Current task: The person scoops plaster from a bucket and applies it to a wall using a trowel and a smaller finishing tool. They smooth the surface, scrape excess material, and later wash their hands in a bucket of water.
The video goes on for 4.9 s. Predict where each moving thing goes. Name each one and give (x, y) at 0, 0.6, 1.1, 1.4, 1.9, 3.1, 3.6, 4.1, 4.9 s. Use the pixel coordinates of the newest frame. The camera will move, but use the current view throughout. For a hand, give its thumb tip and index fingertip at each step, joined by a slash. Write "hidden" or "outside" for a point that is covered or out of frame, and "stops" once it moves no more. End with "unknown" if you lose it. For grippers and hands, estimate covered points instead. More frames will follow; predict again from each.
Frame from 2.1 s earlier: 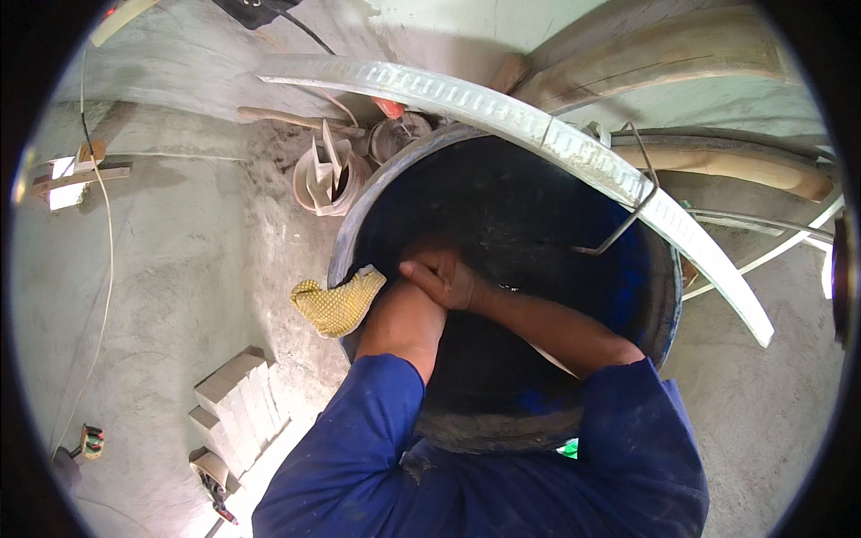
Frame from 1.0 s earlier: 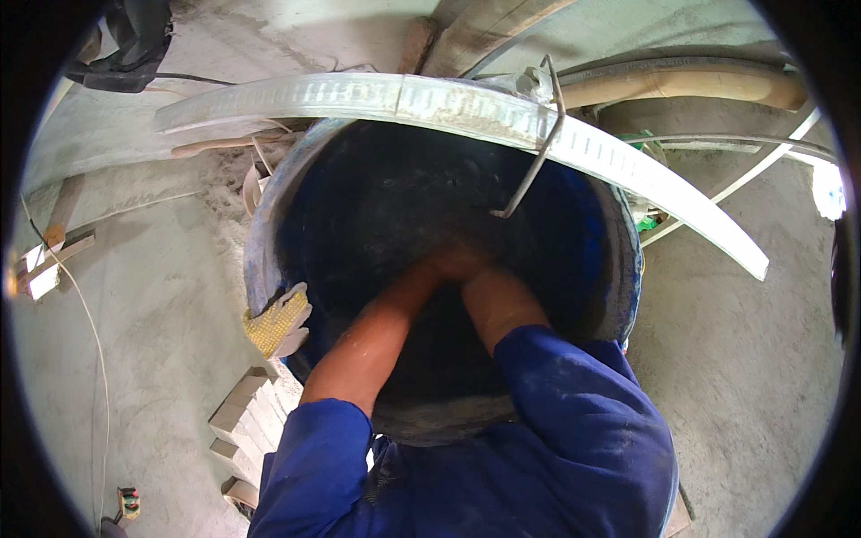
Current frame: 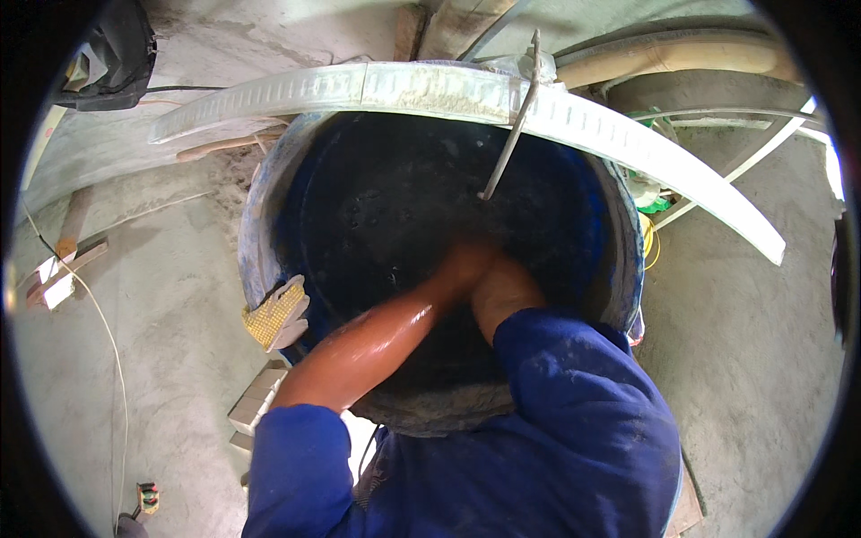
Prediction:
right hand: (427, 236)/(426, 230) (408, 226)/(406, 219) (358, 251)/(359, 240) (333, 313)/(340, 301) (328, 353)/(321, 342) (387, 264)/(374, 235) (422, 184)/(419, 184) (386, 380)/(388, 382) (425, 195)/(420, 192)

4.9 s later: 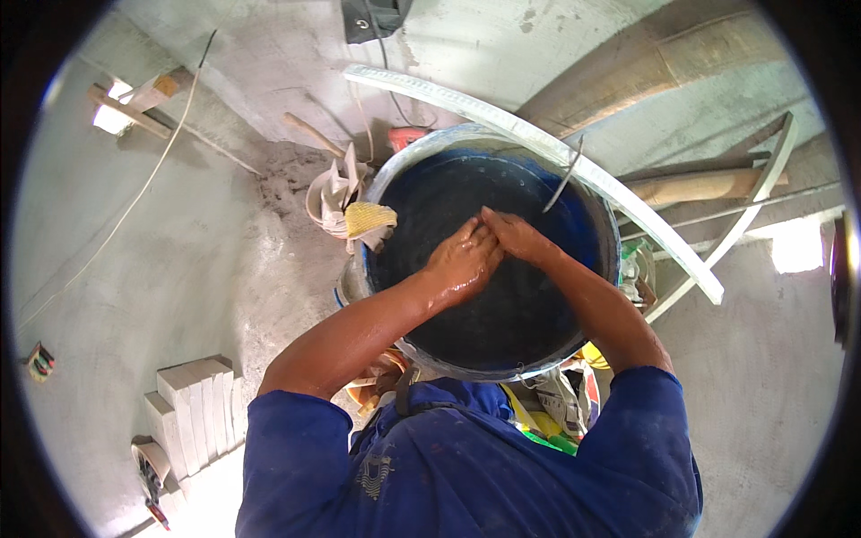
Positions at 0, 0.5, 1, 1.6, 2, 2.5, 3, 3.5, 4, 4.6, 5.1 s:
long aluminium straightedge with bent rod clamp: (545, 145) (545, 145) (545, 145) (552, 154) (547, 170) (176, 443) (176, 443) (176, 443) (176, 443) hidden hidden
left hand: (486, 264)/(499, 243) (457, 312)/(459, 302) (325, 421)/(335, 436) (327, 403)/(333, 406) (339, 413)/(343, 418) (338, 418)/(340, 423) (364, 447)/(364, 446) (356, 475)/(362, 472) outside/(330, 535) (265, 537)/(268, 534) (226, 521)/(229, 517)
right hand: (487, 219)/(478, 223) (482, 281)/(491, 277) (466, 286)/(468, 279) (585, 191)/(590, 160) (581, 199)/(585, 166) (593, 183)/(593, 150) (452, 189)/(430, 154) (200, 492)/(174, 465) (290, 499)/(291, 494) (222, 487)/(225, 486) (139, 467)/(141, 465)

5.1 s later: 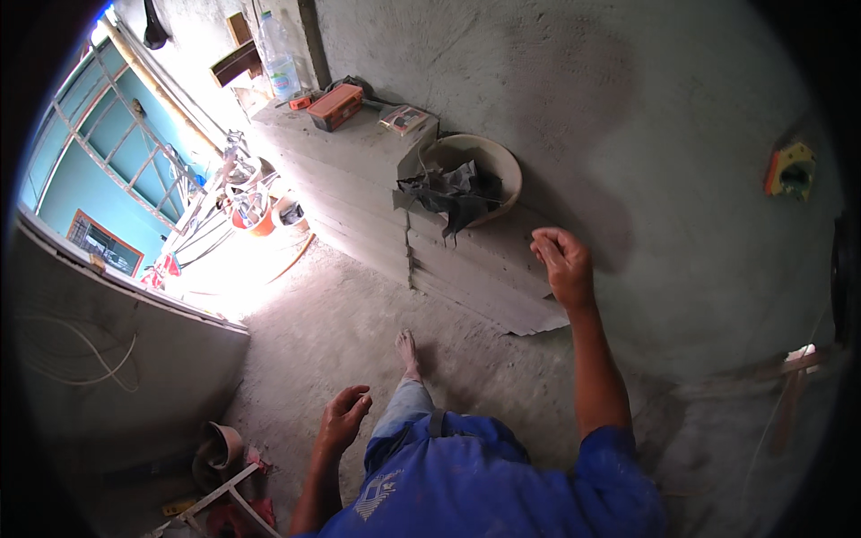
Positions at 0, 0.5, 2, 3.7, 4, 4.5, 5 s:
beige plastic bucket: (471, 182) (471, 182) (462, 173) (461, 170) (456, 168) (412, 203) (302, 309)
crumpled black plastic bag: (451, 192) (445, 199) (475, 157) (476, 150) (465, 157) (399, 186) (286, 310)
left hand: (367, 397)/(367, 389) (426, 245)/(396, 207) (471, 209)/(459, 190) (460, 230)/(458, 191) (465, 245)/(463, 211) (425, 244)/(418, 235) (311, 444)/(298, 445)
right hand: (538, 239)/(532, 240) (447, 196)/(447, 190) (505, 158)/(498, 155) (518, 131)/(505, 145) (508, 132)/(496, 147) (462, 118)/(447, 133) (305, 242)/(305, 244)

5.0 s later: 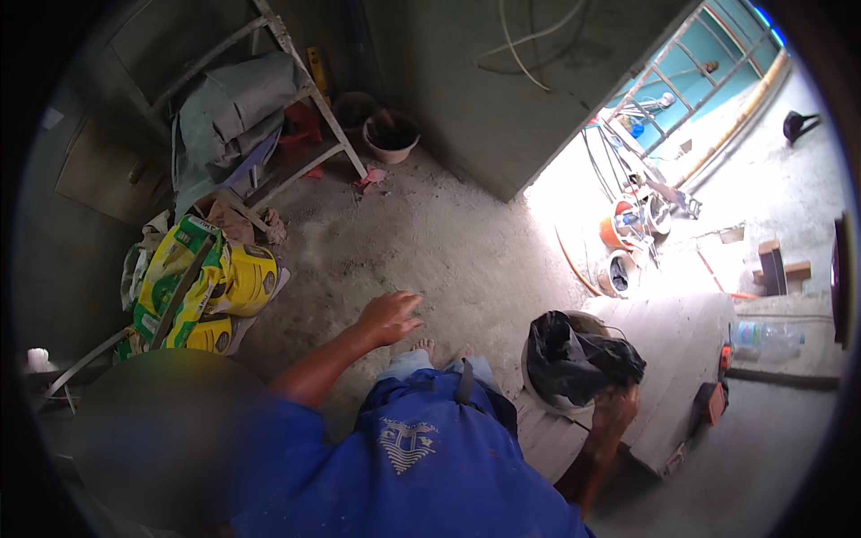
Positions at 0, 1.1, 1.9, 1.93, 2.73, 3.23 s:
beige plastic bucket: (570, 363) (438, 159) stops
crumpled black plastic bag: (579, 359) (437, 154) stops
left hand: (420, 324)/(417, 299) (340, 285)/(336, 296) (325, 311)/(326, 309) (324, 312)/(326, 310) (337, 212)/(331, 207) (397, 339)/(389, 334)
right hand: (627, 379)/(624, 375) (455, 167)/(453, 175) (459, 347)/(454, 367) (455, 362)/(448, 381) (490, 382)/(497, 396) (468, 394)/(467, 391)

